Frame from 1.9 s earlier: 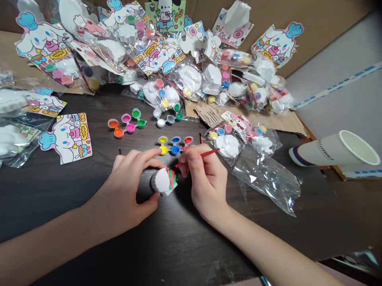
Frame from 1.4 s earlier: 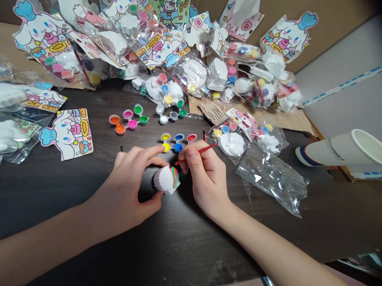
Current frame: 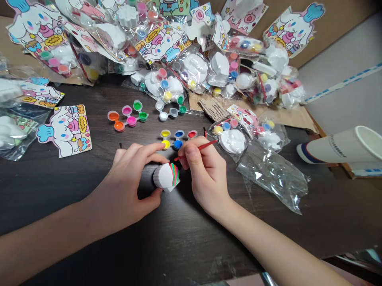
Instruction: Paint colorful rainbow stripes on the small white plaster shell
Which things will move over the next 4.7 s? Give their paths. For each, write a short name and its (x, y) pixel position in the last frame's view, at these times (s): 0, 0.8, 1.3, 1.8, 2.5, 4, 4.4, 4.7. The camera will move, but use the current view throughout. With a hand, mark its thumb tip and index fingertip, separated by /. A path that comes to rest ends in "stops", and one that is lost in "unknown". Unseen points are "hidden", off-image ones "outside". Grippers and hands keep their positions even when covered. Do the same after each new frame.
right hand: (186, 145)/(181, 159) (187, 145)/(182, 160) (186, 146)/(182, 162) (186, 147)/(182, 164) (185, 148)/(183, 164) (186, 148)/(184, 168) stops

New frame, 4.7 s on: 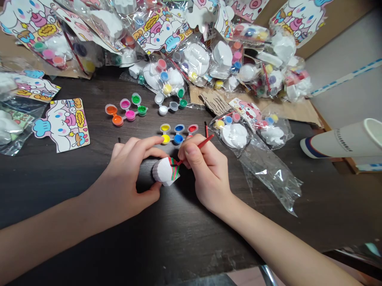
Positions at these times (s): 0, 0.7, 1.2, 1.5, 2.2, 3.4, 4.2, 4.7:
thin red paintbrush: (196, 149) (196, 149) (196, 150) (197, 151) (210, 149) (199, 149) stops
right hand: (186, 142)/(184, 163) (185, 143)/(184, 164) (186, 146)/(185, 165) (185, 148)/(184, 168) (203, 143)/(193, 160) (183, 144)/(183, 160) stops

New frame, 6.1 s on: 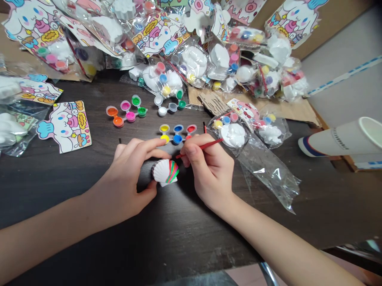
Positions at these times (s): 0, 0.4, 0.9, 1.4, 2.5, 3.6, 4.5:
thin red paintbrush: (198, 148) (196, 147) (205, 146) (223, 139) (227, 128) (376, 126) (370, 126)
left hand: (150, 174)/(167, 146) (151, 174)/(168, 146) (149, 174)/(168, 146) (146, 169)/(156, 138) (149, 180)/(164, 145) (149, 174)/(161, 145) (149, 176)/(161, 147)
right hand: (182, 145)/(182, 159) (183, 143)/(180, 157) (191, 141)/(186, 155) (212, 132)/(200, 147) (231, 114)/(216, 131) (380, 131)/(376, 138) (367, 131)/(364, 140)

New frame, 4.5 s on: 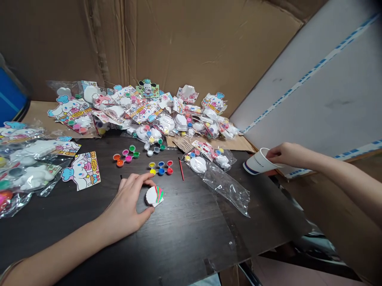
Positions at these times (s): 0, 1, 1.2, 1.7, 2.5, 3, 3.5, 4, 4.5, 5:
thin red paintbrush: (270, 155) (286, 152) (281, 150) (286, 136) (291, 159) (288, 158) (253, 140) (169, 142) (166, 141) (175, 137)
right hand: (271, 157)/(272, 163) (292, 146)/(295, 150) (286, 146)/(290, 150) (292, 135)/(297, 139) (297, 154)/(297, 156) (294, 152)/(290, 158) (255, 142)/(255, 143) (168, 127)/(172, 137) (167, 133)/(169, 141) (177, 125)/(181, 135)

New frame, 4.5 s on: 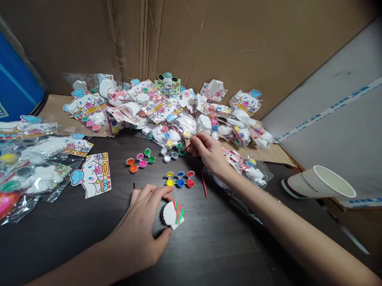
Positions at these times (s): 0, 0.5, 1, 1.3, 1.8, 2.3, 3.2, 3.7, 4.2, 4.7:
small white plaster shell with painted stripes: (173, 214) (172, 213) (173, 214) (175, 216) (177, 216) (176, 217) (178, 219) (181, 222) stops
thin red paintbrush: (188, 146) (203, 144) (208, 190) (207, 192) (201, 193) (206, 196) (202, 200) stops
left hand: (159, 223)/(175, 194) (158, 223)/(174, 194) (162, 220)/(172, 192) (164, 220)/(174, 192) (165, 221)/(177, 193) (165, 221)/(178, 194) (167, 224)/(180, 193) stops
right hand: (190, 137)/(191, 145) (209, 129)/(210, 140) (219, 175)/(211, 182) (197, 193)/(202, 191) (198, 188)/(198, 197) (198, 192)/(202, 201) (192, 198)/(196, 208) stops

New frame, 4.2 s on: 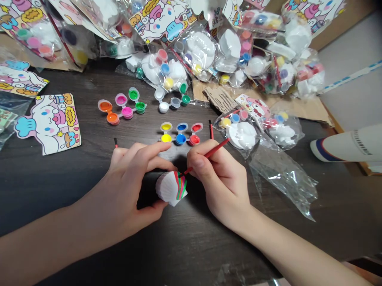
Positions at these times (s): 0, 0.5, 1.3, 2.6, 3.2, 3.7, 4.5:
right hand: (191, 154)/(191, 170) (191, 154)/(191, 170) (192, 150)/(191, 166) (198, 151)/(193, 169) (189, 154)/(190, 169) (201, 154)/(196, 171) (193, 158)/(192, 177)

